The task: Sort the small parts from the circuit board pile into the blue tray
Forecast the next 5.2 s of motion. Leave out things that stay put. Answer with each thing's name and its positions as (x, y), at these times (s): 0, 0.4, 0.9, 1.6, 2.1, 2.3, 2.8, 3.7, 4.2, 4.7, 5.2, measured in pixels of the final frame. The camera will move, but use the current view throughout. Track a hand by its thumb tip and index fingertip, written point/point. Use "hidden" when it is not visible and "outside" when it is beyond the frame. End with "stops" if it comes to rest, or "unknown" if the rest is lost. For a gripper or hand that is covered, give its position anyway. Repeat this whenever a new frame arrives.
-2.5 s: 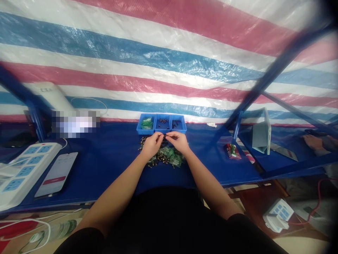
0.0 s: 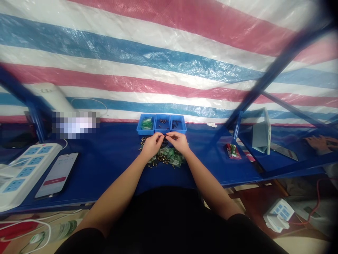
small green circuit board: hidden hidden hidden (182, 147) (182, 147) (182, 146) (178, 141) (165, 135) stops
small black component: (165, 135) (165, 135) (165, 135) (178, 130) hidden hidden hidden hidden hidden hidden hidden
right hand: (167, 137)/(166, 134) (167, 137)/(166, 135) (167, 137)/(166, 134) (179, 129)/(179, 128) (180, 131)/(179, 130) (181, 147)/(179, 141) (175, 145)/(173, 138) (169, 135)/(168, 135) (168, 136)/(168, 137) stops

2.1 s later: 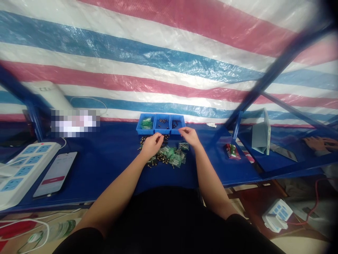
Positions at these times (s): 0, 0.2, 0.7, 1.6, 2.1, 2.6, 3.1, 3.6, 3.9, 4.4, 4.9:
small green circuit board: (183, 147) (182, 146) (177, 141) (164, 135) stops
left hand: (163, 137)/(163, 140) (164, 138)/(163, 140) (164, 138)/(163, 140) (162, 135)/(162, 136) (161, 135)/(161, 136) (161, 136)/(161, 134) (162, 135)/(161, 133) (163, 135)/(161, 131) (162, 136)/(161, 136) (162, 135)/(161, 135) (160, 134)/(162, 133)
right hand: (180, 131)/(179, 130) (180, 147)/(179, 141) (175, 145)/(173, 138) (168, 135)/(168, 135) (168, 135)/(168, 136) (167, 138)/(167, 138) (167, 137)/(169, 139) (169, 134)/(169, 134) (169, 135)/(169, 135) (169, 134)/(169, 135) (172, 132)/(169, 132)

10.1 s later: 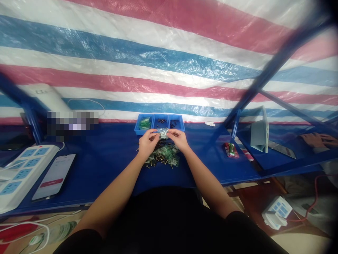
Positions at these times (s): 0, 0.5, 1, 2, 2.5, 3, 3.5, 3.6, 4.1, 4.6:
small green circuit board: (163, 133) (163, 134) (163, 133) (163, 133) (163, 132) (165, 138) (164, 137) (163, 134) (161, 134) (145, 124)
left hand: (159, 136)/(157, 132) (159, 136)/(159, 135) (160, 136)/(159, 134) (159, 136)/(159, 134) (160, 136)/(159, 134) (161, 137)/(158, 131) (161, 138)/(161, 137) (160, 137)/(160, 136) (157, 134)/(156, 134) (147, 131)/(148, 130)
right hand: (167, 134)/(167, 132) (167, 134)/(167, 134) (168, 134)/(167, 133) (168, 134)/(168, 134) (168, 134)/(167, 133) (167, 135)/(169, 134) (168, 134)/(169, 132) (168, 134)/(168, 130) (167, 135)/(166, 133) (166, 140)/(165, 138)

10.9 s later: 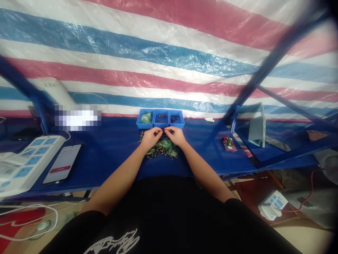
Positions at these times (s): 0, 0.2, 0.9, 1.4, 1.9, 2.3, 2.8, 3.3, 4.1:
small black component: (163, 130) (162, 129) (163, 129) (163, 129) (174, 120) hidden hidden hidden hidden
right hand: (166, 131)/(164, 130) (166, 131)/(164, 129) (166, 132)/(164, 129) (166, 131)/(164, 129) (176, 122)/(176, 120) (176, 124)/(174, 123) (167, 136)/(165, 135) (168, 133)/(166, 133) (165, 133)/(164, 126)

